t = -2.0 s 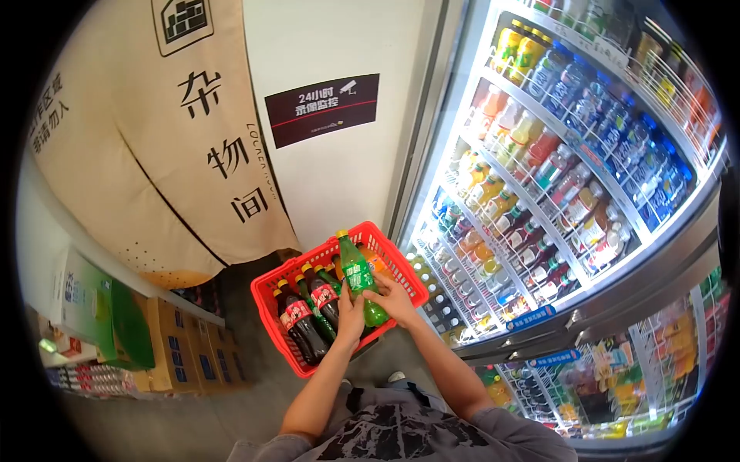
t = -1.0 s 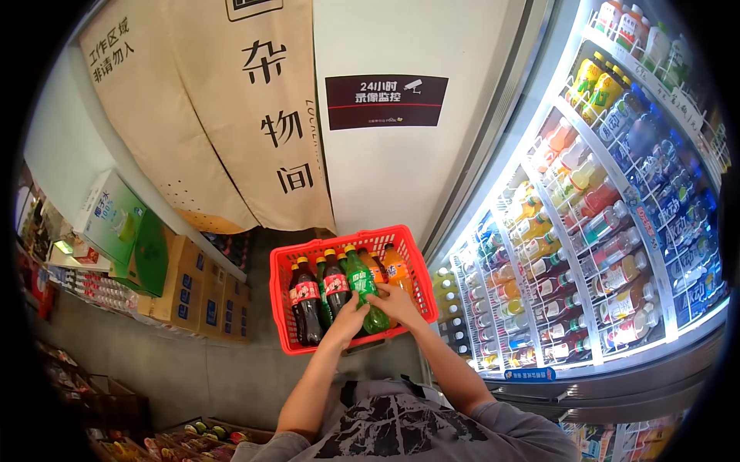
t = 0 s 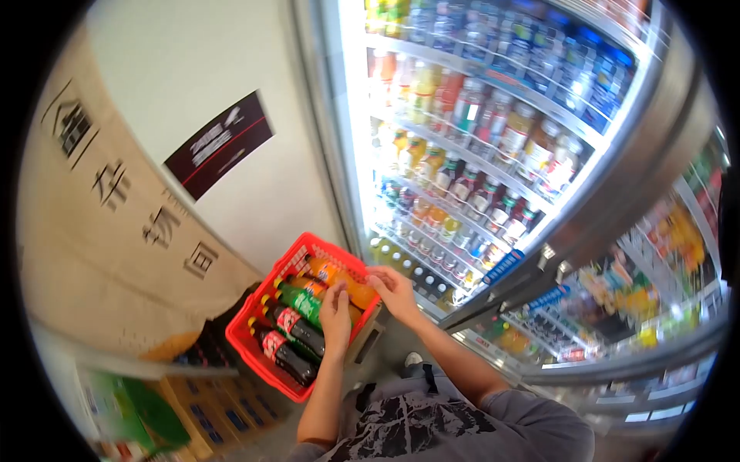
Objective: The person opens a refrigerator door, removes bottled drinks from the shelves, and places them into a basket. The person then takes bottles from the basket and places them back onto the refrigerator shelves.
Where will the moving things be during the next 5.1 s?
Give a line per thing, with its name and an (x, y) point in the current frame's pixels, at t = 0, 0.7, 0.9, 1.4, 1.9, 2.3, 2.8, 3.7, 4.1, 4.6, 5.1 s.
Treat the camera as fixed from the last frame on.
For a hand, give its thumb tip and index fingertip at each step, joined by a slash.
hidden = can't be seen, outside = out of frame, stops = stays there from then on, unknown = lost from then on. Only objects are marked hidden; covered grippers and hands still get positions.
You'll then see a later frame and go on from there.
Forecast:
glass refrigerator door with metal frame: (607, 289) (607, 289) (607, 289) (607, 289) (678, 321) (661, 351) (635, 399) (619, 454) (627, 453) outside outside
left hand: (343, 293)/(344, 283) (461, 330)/(466, 318) (499, 311)/(506, 300) (495, 295)/(503, 288) (494, 310)/(506, 308) (472, 341)/(487, 339) (464, 400)/(480, 397) outside outside (559, 368)/(559, 380) (564, 323)/(564, 337)
right hand: (372, 280)/(368, 271) (498, 329)/(502, 321) (535, 316)/(546, 307) (535, 279)/(544, 288) (534, 281)/(539, 298) (543, 336)/(528, 341) (520, 431)/(504, 433) outside outside (573, 393)/(576, 383) (581, 355)/(575, 344)

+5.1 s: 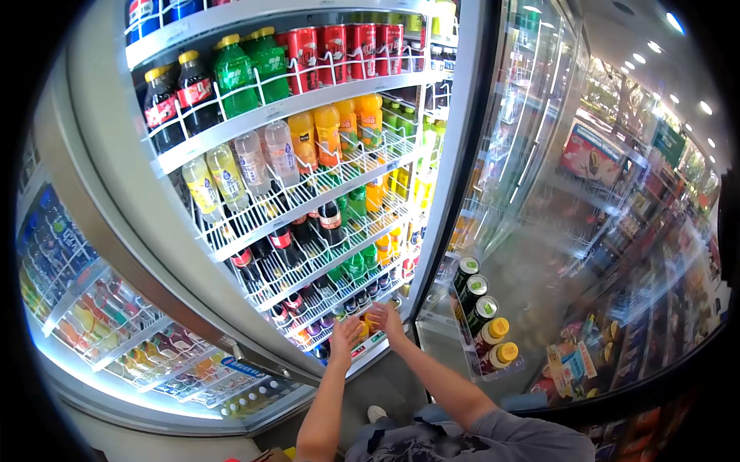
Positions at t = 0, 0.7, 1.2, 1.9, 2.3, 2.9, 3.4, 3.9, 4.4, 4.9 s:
green Sprite bottle: (355, 266) (355, 266) (354, 260) (367, 303) (376, 312) (383, 367) (344, 454) outside outside outside
left hand: (335, 319)/(355, 317) (349, 277)/(348, 274) (363, 259)/(354, 256) (360, 284)/(353, 289) (372, 328)/(362, 314) (401, 389)/(373, 375) outside outside outside outside
right hand: (385, 302)/(372, 302) (381, 264)/(368, 266) (385, 274)/(374, 274) (368, 311)/(369, 294) (377, 317)/(376, 304) (397, 368)/(387, 359) (354, 456)/(341, 443) outside outside outside

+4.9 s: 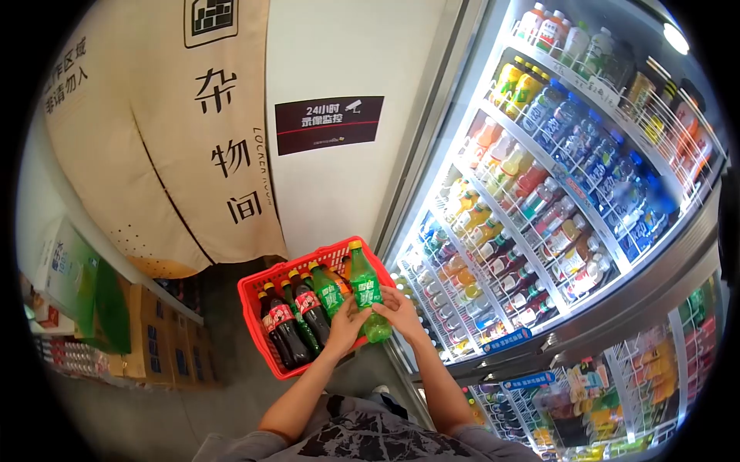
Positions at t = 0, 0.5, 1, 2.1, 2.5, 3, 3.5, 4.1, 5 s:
glass refrigerator door with metal frame: (590, 393) (590, 393) (590, 393) (590, 393) (590, 393) (590, 393) (590, 393) (603, 398) (580, 434)
left hand: (368, 310)/(360, 295) (372, 299)/(356, 288) (375, 304)/(360, 294) (417, 329)/(425, 325) (487, 385)/(492, 382) (510, 386)/(511, 373) (510, 361)/(511, 357) (500, 350)/(505, 351) (474, 429)/(481, 427)
right hand: (374, 307)/(378, 288) (373, 293)/(374, 278) (364, 290)/(369, 287) (446, 351)/(451, 342) (520, 412)/(525, 403) (531, 418)/(535, 410) (535, 365)/(541, 364) (540, 349)/(536, 368) (488, 461)/(471, 461)

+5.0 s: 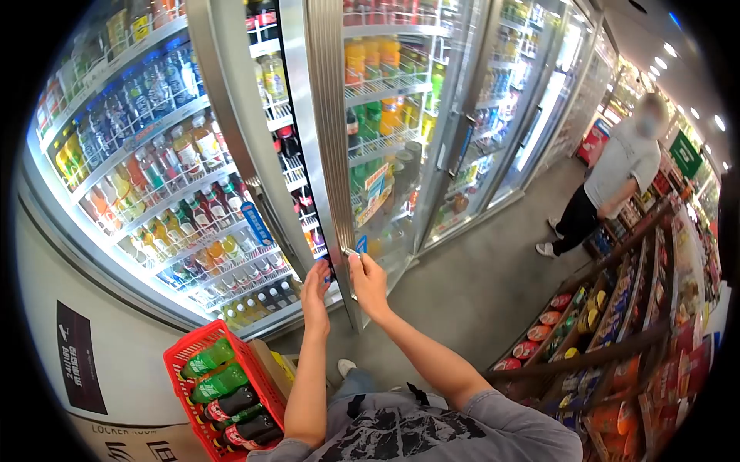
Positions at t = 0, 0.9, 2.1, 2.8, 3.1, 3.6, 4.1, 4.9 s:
green Sprite bottle: hidden (377, 169) (377, 169) (378, 168) (379, 166) (384, 175) (371, 180) (386, 206)
glass refrigerator door with metal frame: (387, 144) (514, 182) (518, 164) stops
left hand: (312, 272)/(320, 261) (477, 304)/(490, 305) (366, 182)/(371, 187) (381, 166)/(371, 164) (384, 165)/(375, 161) (382, 179)/(378, 168) (364, 170)/(366, 173) (383, 228)/(373, 220)
right hand: (353, 255)/(354, 271) (466, 284)/(468, 266) (399, 172)/(394, 173) (397, 182)/(391, 182) (397, 168)/(391, 170) (382, 184)/(390, 171) (371, 198)/(379, 188) (395, 224)/(392, 211)

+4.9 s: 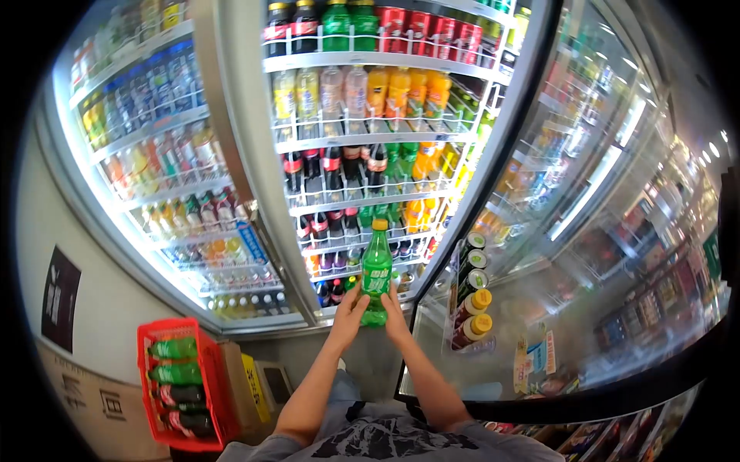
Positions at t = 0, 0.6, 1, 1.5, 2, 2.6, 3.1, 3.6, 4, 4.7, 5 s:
green Sprite bottle: (376, 274) (271, 306) (216, 310) (173, 339) (157, 351) (162, 357) (168, 357) (164, 352) (170, 354) stops
left hand: (365, 297)/(360, 281) (274, 335)/(265, 315) (221, 339)/(213, 324) (177, 358)/(171, 351) (163, 364)/(164, 363) (162, 361)/(164, 367) (169, 363)/(166, 368) (156, 352)/(145, 352) (171, 326)/(164, 317) (261, 275)/(260, 263) (267, 279)/(263, 266)
right hand: (381, 295)/(385, 277) (285, 329)/(285, 305) (229, 332)/(229, 309) (182, 354)/(178, 334) (166, 362)/(155, 341) (160, 356)/(156, 341) (167, 359)/(159, 341) (163, 348)/(158, 332) (188, 318)/(186, 311) (289, 267)/(290, 258) (276, 243)/(286, 228)

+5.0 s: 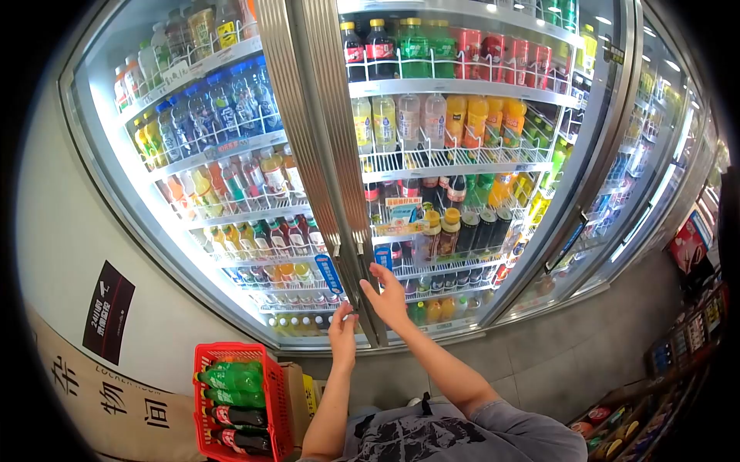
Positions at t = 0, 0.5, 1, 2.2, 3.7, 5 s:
glass refrigerator door with metal frame: (462, 185) (462, 185) (472, 195) (543, 293) (612, 311) (612, 311)
left hand: (349, 316)/(345, 302) (333, 293)/(332, 279) (337, 303)/(340, 290) (455, 422)/(469, 425) (463, 268)/(468, 269) (496, 230)/(491, 227)
right hand: (363, 282)/(373, 265) (335, 265)/(357, 263) (341, 271)/(360, 281) outside (483, 277)/(486, 274) (509, 245)/(501, 245)

